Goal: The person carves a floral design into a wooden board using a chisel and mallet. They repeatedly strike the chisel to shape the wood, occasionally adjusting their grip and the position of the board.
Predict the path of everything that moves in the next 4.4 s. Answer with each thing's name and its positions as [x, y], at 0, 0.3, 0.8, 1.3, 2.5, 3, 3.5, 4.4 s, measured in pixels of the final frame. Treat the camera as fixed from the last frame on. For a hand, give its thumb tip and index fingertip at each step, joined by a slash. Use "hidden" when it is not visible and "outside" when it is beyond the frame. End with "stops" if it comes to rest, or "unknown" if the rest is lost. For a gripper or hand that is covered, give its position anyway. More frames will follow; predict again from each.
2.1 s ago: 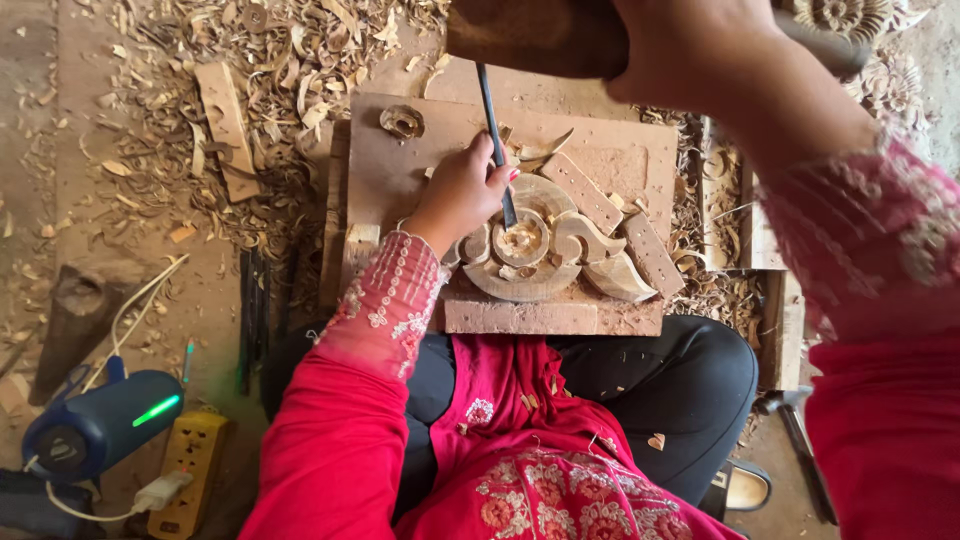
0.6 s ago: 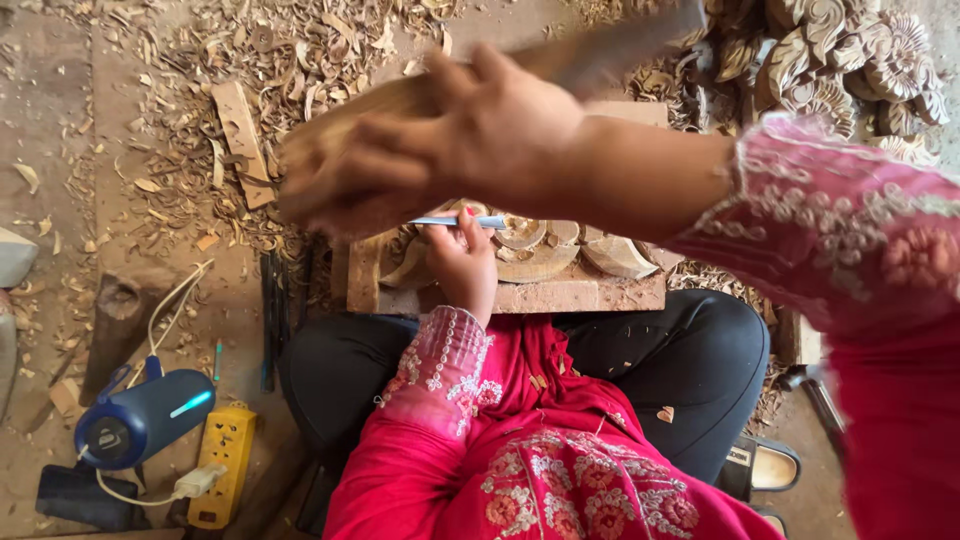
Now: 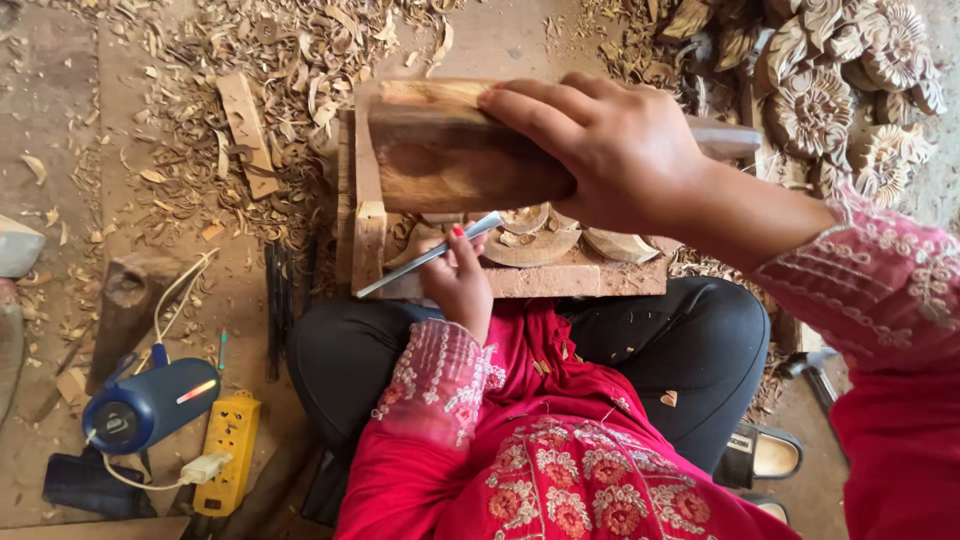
wooden mallet: [502, 147] [503, 159] [443, 182] [400, 189] [623, 194] [588, 401] [517, 400] [571, 410]
wide-tipped steel chisel: [429, 255] [430, 253] hidden hidden [445, 263] [488, 264] [493, 275] [516, 302]
left hand: [459, 229]/[458, 237] [460, 236]/[458, 240] [471, 227]/[461, 214] [472, 224]/[464, 213] [473, 238]/[475, 239] [504, 237]/[493, 247] [517, 233]/[503, 237] [526, 260]/[517, 261]
right hand: [554, 185]/[494, 98] [538, 194]/[484, 107] [439, 233]/[340, 221] [404, 242]/[306, 229] [637, 254]/[673, 150] [612, 432]/[631, 391] [560, 442]/[495, 424] [604, 470]/[593, 426]

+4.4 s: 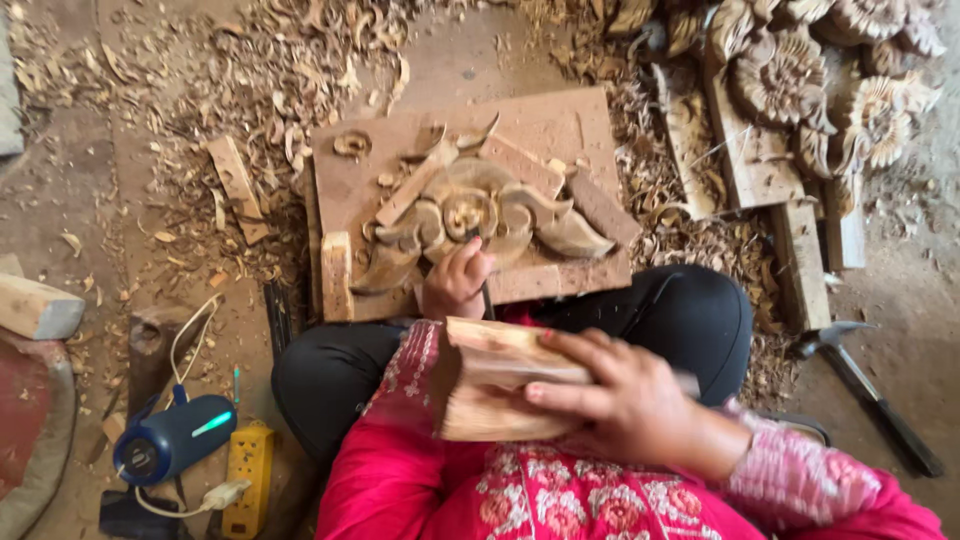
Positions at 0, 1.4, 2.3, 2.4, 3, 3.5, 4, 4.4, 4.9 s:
wooden mallet: [525, 382] [698, 276] [733, 152] [722, 139] [615, 64] [628, 57] [639, 47] [618, 77] [698, 114]
wide-tipped steel chisel: [486, 293] hidden [554, 152] [550, 149] [534, 136] [532, 131] [530, 135] [527, 149] [552, 172]
left hand: [491, 251]/[481, 253] [530, 214]/[534, 229] [574, 143]/[564, 159] [570, 136]/[558, 154] [554, 117]/[547, 141] [549, 116]/[540, 137] [547, 120]/[537, 144] [545, 122]/[537, 147] [577, 157]/[562, 177]
right hand: [569, 440]/[538, 392] [670, 363]/[749, 260] [702, 225]/[809, 121] [700, 211]/[790, 110] [631, 128]/outside [645, 106]/outside [626, 95]/outside [629, 110]/[625, 9] [695, 153]/[702, 83]

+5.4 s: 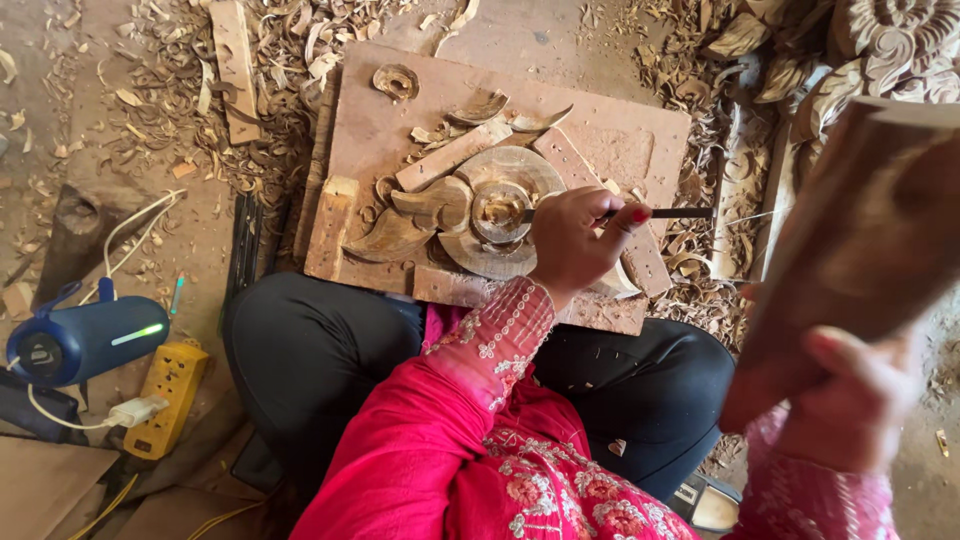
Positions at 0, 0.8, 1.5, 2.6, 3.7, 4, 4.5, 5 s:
wooden mallet: [847, 247] [824, 252] [634, 268] [697, 25] [616, 276] [634, 298] [672, 301] [673, 305]
wide-tipped steel chisel: [615, 214] [615, 217] [480, 106] [557, 100] [228, 125] [18, 231] hidden hidden
left hand: [649, 212]/[619, 221] [655, 218]/[609, 229] [470, 121]/[490, 132] [545, 154]/[533, 140] [292, 123]/[282, 121] [82, 254]/[87, 242] [270, 254]/[259, 243] [280, 248]/[284, 245]
right hand: [805, 327]/[865, 229] [761, 308]/[828, 214] [623, 336]/[694, 254] [713, 93]/outside [609, 343]/[670, 262] [615, 355]/[694, 278] [648, 356]/[721, 287] [645, 360]/[725, 296]

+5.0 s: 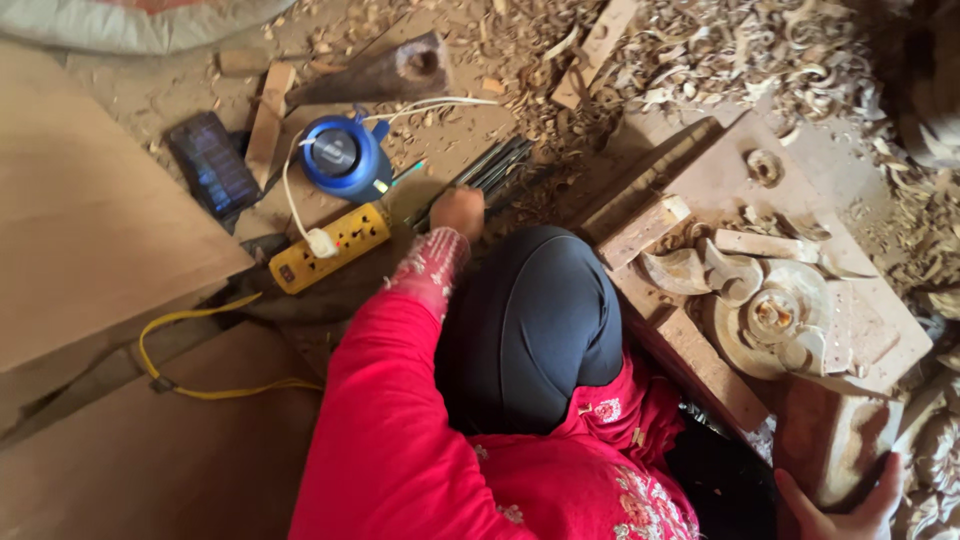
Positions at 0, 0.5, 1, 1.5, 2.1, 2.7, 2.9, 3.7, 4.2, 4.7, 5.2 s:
wooden mallet: [833, 442] [824, 421] [829, 392] [853, 401] outside outside [957, 405] outside outside outside outside
narrow steel chisel: hidden [494, 137] [756, 232] [795, 262] [789, 253] [772, 314] [769, 238] [801, 275] [732, 218] [805, 263] [785, 264]
left hand: [474, 203]/[475, 202] [507, 153]/[501, 139] [780, 247]/[771, 237] [816, 277]/[808, 267] [803, 274]/[799, 263] [799, 332]/[803, 336] [783, 267]/[774, 252] [807, 288]/[800, 278] [750, 246]/[740, 246] [784, 278]/[803, 275] [775, 273]/[781, 263]
right hand: [775, 477]/[895, 458] [775, 460]/[882, 442] [785, 446]/[875, 403] [811, 454]/[904, 415] outside [952, 440]/outside [885, 446]/outside outside outside outside outside

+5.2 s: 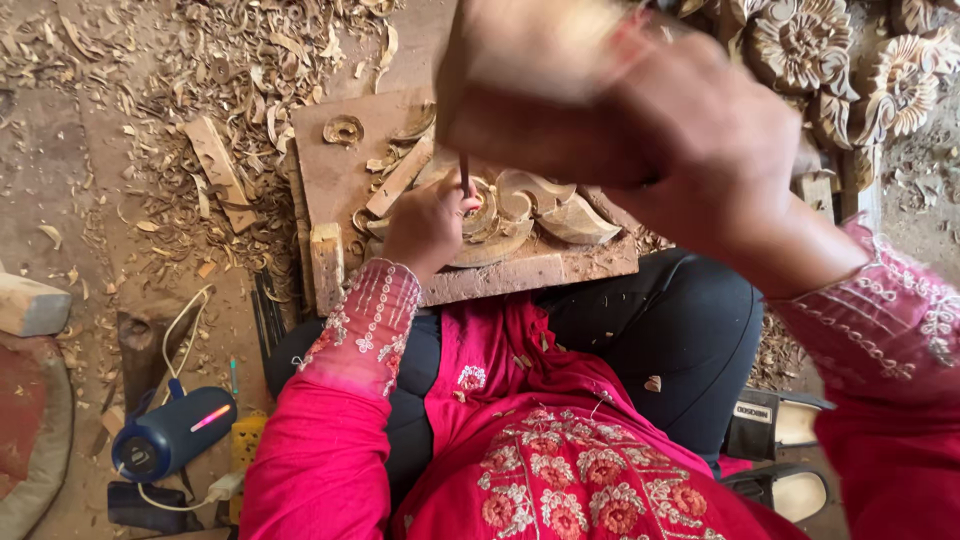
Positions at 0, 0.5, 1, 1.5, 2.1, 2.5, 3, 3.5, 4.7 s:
wooden mallet: [570, 98] [600, 148] [622, 167] [469, 217] [628, 179] [640, 168] [544, 171] [632, 144] [615, 148]
narrow steel chisel: [465, 177] [361, 234] [422, 235] [418, 215] [412, 189] [448, 187] [360, 185] [447, 178] [454, 187]
left hand: [467, 190]/[463, 179] [404, 228]/[397, 228] [451, 217]/[443, 217] [431, 185]/[425, 180] [439, 195]/[432, 187] [461, 194]/[456, 195] [403, 177]/[401, 176] [457, 192]/[458, 192] [462, 195]/[461, 191]
right hand: [593, 156]/[574, 97] [610, 233]/[674, 116] [636, 251]/[703, 142] [555, 311]/[509, 174] [637, 285]/[690, 151] [648, 303]/[751, 138] [587, 286]/[596, 134] [657, 291]/[743, 126] [637, 285]/[694, 125]

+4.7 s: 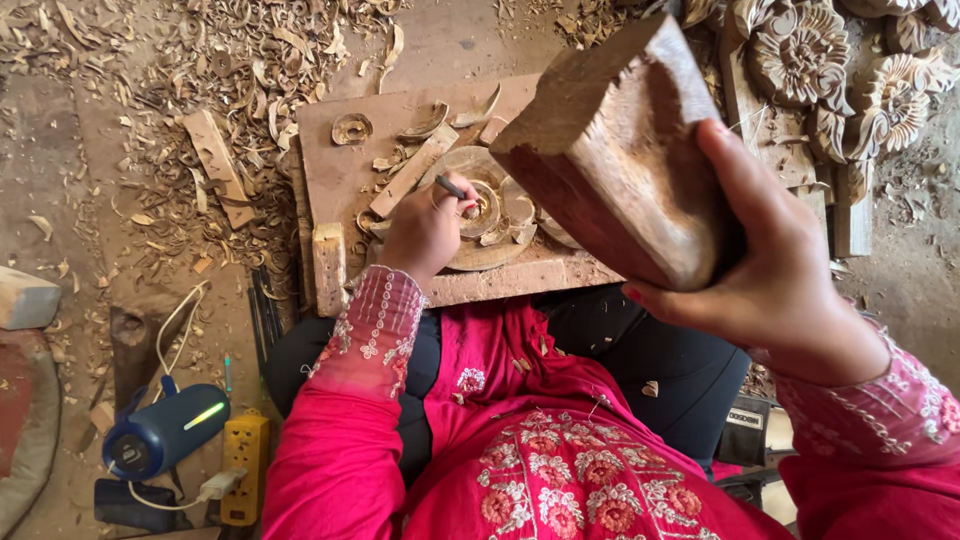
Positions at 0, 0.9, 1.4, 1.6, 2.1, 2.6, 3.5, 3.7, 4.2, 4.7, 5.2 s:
wooden mallet: [622, 158] [617, 184] [638, 178] [630, 183] [620, 208] [655, 186] [610, 250] stops
narrow steel chisel: [456, 191] [394, 171] [453, 197] [433, 194] [382, 186] [465, 203] [482, 214] [413, 190] [488, 220] [470, 213] [454, 221]
left hand: [464, 198]/[463, 195] [430, 168]/[433, 173] [460, 204]/[458, 205] [471, 215]/[467, 217] [421, 183]/[420, 185] [470, 208]/[476, 207] [500, 225]/[490, 207] [430, 181]/[422, 172] [471, 209]/[465, 211] [488, 211]/[494, 204] [458, 224]/[456, 214]
right hand: [641, 293]/[703, 138] [622, 288]/[666, 145] [651, 308]/[720, 155] [622, 332]/[696, 167] [632, 319]/[671, 173] [675, 329]/[767, 163] [619, 324]/[644, 225] [611, 323]/[634, 236] stops

